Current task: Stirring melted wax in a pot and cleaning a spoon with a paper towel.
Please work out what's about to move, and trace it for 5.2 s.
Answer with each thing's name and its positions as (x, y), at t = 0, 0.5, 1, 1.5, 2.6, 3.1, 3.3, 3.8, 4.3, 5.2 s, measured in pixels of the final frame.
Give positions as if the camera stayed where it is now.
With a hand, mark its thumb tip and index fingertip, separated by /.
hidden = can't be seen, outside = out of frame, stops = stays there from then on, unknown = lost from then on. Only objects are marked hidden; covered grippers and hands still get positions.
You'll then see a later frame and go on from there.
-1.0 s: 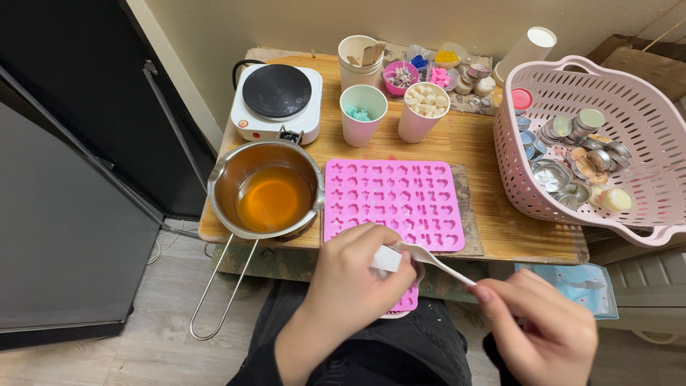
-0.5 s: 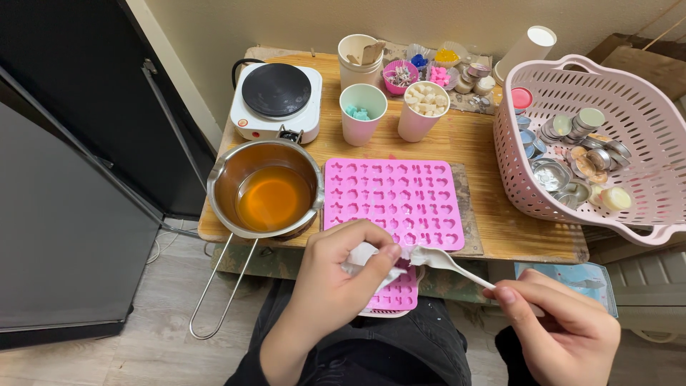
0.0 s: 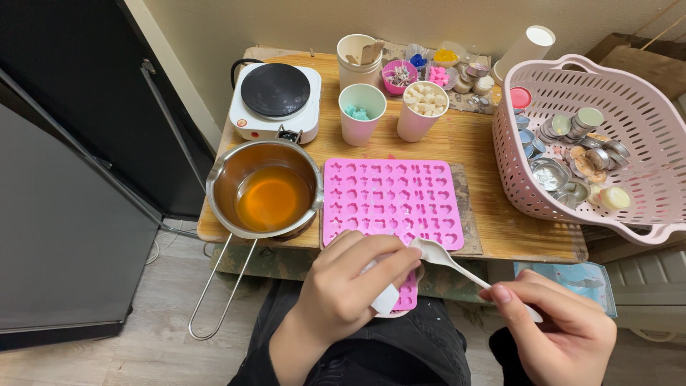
white plastic spoon: (457, 267) (450, 269) (459, 267) (455, 272) (451, 270) (466, 271) (473, 269) (492, 277) (532, 260) (502, 258)
white paper towel: (383, 294) (376, 272) (359, 263) (371, 266) (401, 280) (378, 278) (381, 282) (422, 271) (474, 205) (478, 193)
left hand: (408, 270)/(411, 248) (398, 252)/(392, 241) (397, 247)/(393, 237) (401, 258)/(405, 255) (411, 256)/(406, 245) (388, 239)/(397, 250) (380, 223)/(382, 260) (416, 234)/(418, 251) (477, 191)/(484, 172) (477, 238)/(479, 236)
right hand: (500, 289)/(496, 286) (492, 290)/(489, 286) (503, 288)/(498, 285) (500, 292)/(496, 288) (488, 293)/(487, 293) (514, 291)/(504, 292) (519, 290)/(509, 290) (532, 297)/(516, 298) (559, 286)/(537, 293) (540, 280)/(531, 284)

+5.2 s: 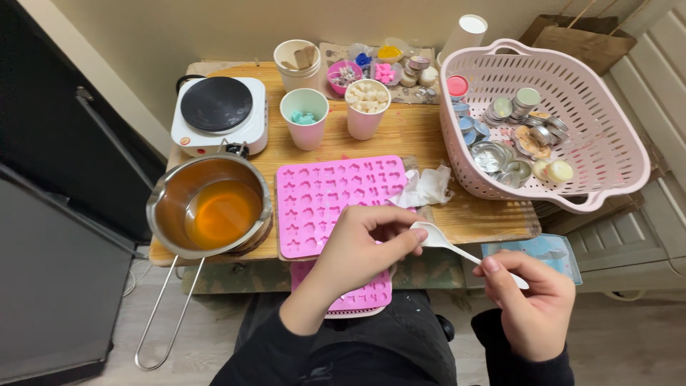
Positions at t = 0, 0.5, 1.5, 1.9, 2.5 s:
white plastic spoon: (452, 248) (414, 259) (393, 262) (410, 245) (424, 174)
left hand: (422, 232)/(426, 229) (375, 253)/(385, 246) (368, 258)/(377, 252) (347, 255)/(363, 227) (270, 269)/(335, 273)
right hand: (491, 263)/(485, 268) (453, 269)/(442, 263) (430, 270)/(426, 263) (446, 257)/(437, 255) (437, 191)/(434, 202)

